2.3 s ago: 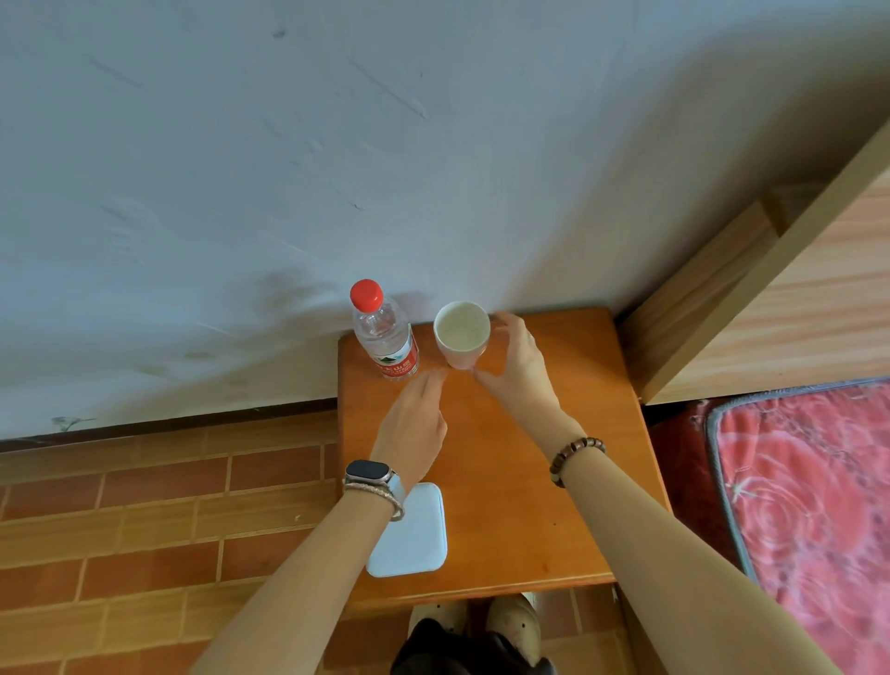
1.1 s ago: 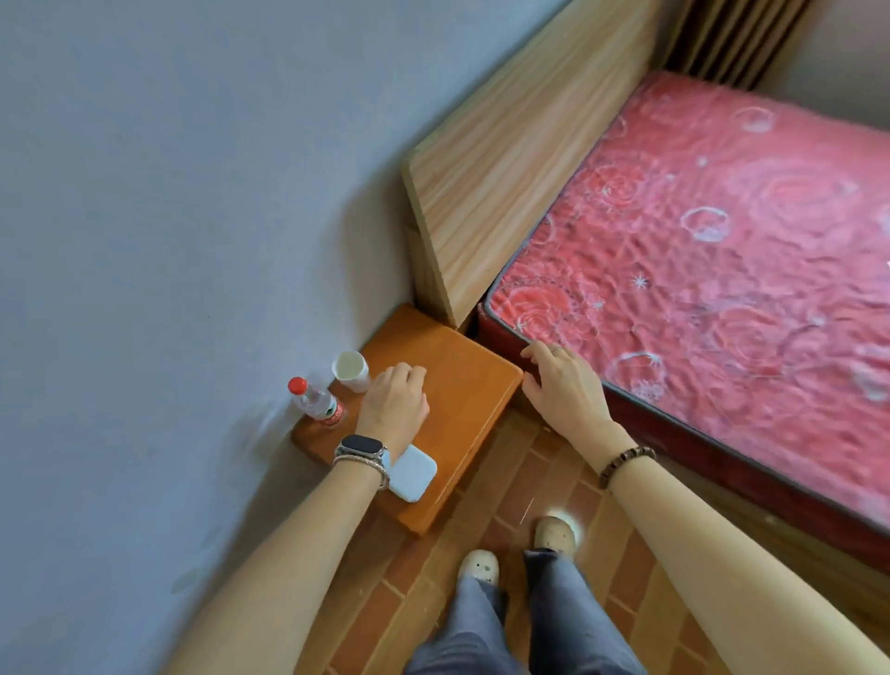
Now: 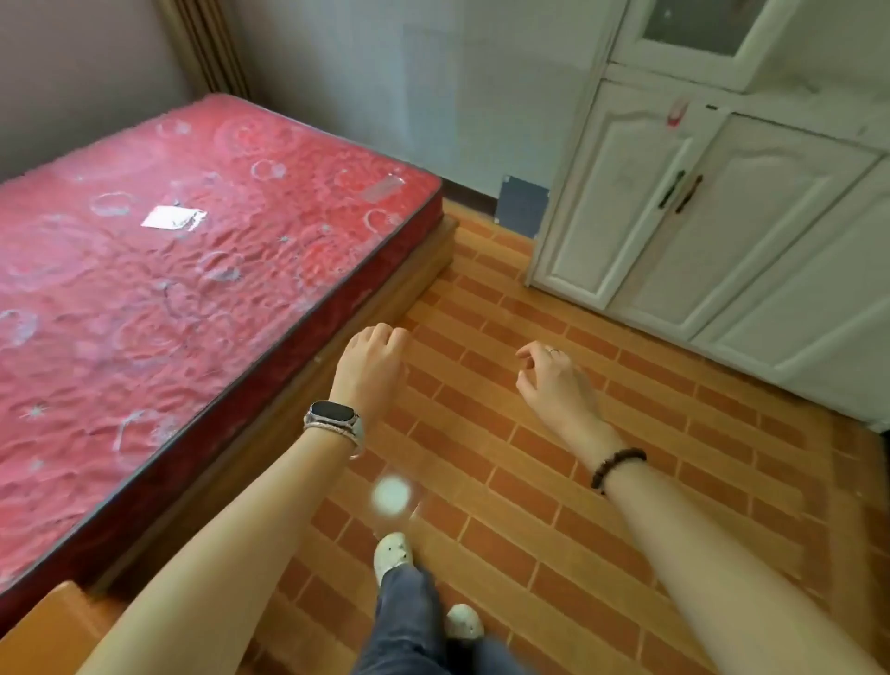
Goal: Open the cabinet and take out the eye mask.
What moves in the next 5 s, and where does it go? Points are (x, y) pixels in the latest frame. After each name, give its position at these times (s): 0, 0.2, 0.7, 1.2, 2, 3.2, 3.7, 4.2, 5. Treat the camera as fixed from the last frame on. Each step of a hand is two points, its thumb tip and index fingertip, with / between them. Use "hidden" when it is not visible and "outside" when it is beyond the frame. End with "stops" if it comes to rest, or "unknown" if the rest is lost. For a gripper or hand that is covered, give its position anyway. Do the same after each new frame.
left hand: (390, 366)/(395, 349) (496, 348)/(505, 333) (683, 296)/(697, 286) (839, 315)/(859, 309) outside outside outside outside outside
right hand: (521, 370)/(520, 354) (634, 385)/(635, 369) (798, 374)/(806, 361) outside outside outside outside outside outside

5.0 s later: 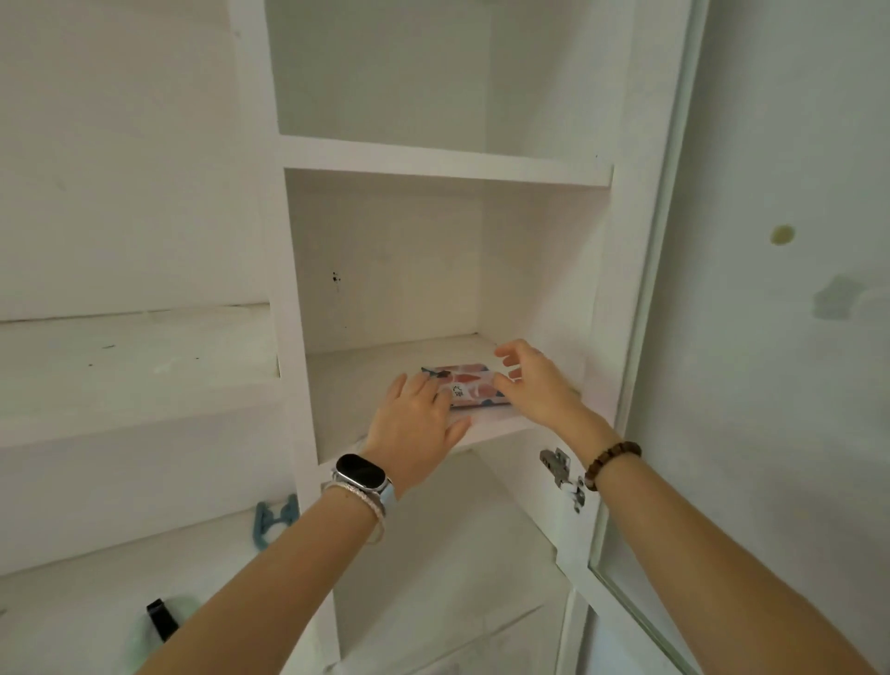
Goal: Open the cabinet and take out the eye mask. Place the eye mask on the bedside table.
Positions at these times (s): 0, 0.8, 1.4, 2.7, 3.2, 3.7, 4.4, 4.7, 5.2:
pink and blue eye mask packet: (467, 385) (456, 368) (448, 408) hidden hidden hidden hidden hidden hidden
left hand: (469, 415)/(440, 402) (473, 423)/(451, 403) (428, 480)/(414, 429) unknown
right hand: (490, 374)/(497, 352) (475, 367)/(488, 352) (476, 411)/(484, 392) unknown

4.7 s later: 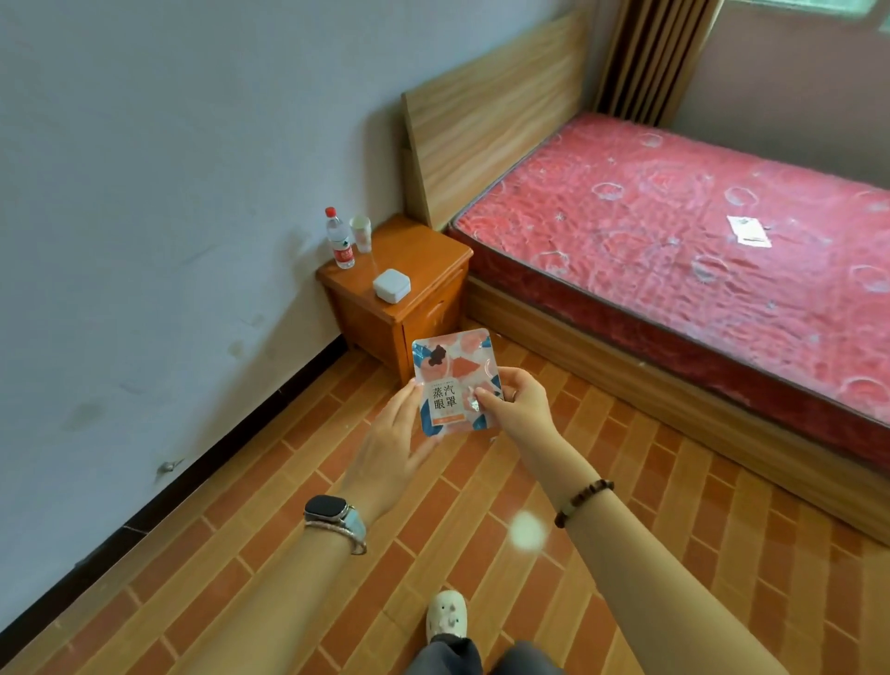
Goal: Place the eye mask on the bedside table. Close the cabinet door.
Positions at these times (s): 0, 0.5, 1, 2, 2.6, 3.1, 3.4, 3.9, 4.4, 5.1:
pink and blue eye mask packet: (456, 381) (454, 290) (455, 235) (400, 190) (403, 186) (399, 217) (401, 235) stops
left hand: (444, 430)/(423, 377) (451, 310)/(428, 275) (459, 242)/(435, 216) (395, 180)/(380, 169) (400, 175)/(388, 174) (400, 212)/(391, 211) (404, 234)/(393, 228) (410, 241)/(395, 236) (404, 236)/(391, 233) (392, 192)/(387, 188)
right hand: (477, 385)/(487, 373) (472, 284)/(479, 278) (471, 221)/(476, 218) (408, 174)/(414, 175) (410, 177)/(412, 177) (409, 208)/(409, 208) (412, 225)/(409, 226) (413, 235)/(408, 226) (407, 228)/(403, 219) (426, 169)/(423, 169)

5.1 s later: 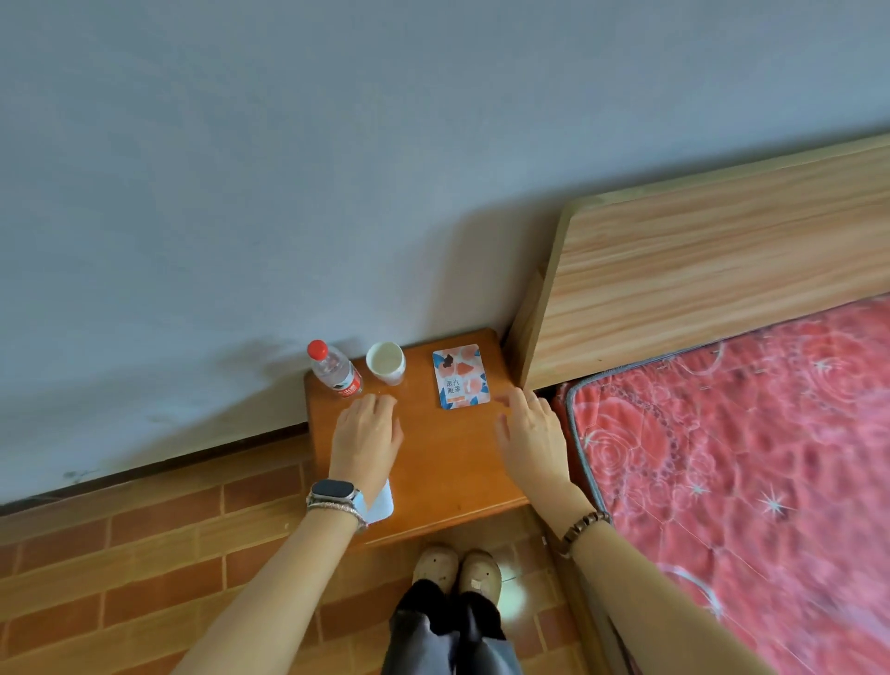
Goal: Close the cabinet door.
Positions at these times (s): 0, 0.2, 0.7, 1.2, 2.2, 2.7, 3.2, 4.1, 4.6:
left hand: (397, 427)/(394, 411) (382, 423)/(378, 408) (389, 455)/(397, 413) outside unknown
right hand: (503, 411)/(501, 398) (509, 421)/(504, 403) (563, 539)/(571, 506) outside unknown

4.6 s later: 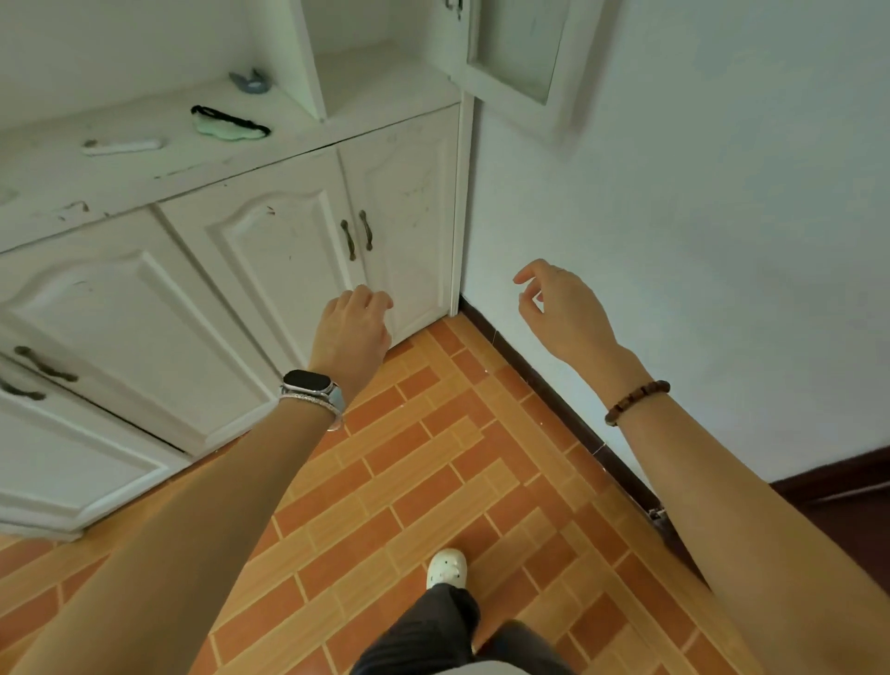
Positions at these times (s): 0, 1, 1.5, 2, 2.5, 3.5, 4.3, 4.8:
white-framed glass cabinet door: (520, 49) (520, 49) (520, 49) (520, 49) outside outside outside outside
left hand: (375, 323)/(383, 304) (434, 150)/(438, 137) (439, 47)/(446, 31) outside outside outside outside outside
right hand: (526, 294)/(521, 279) (536, 115)/(529, 113) outside outside outside outside outside outside

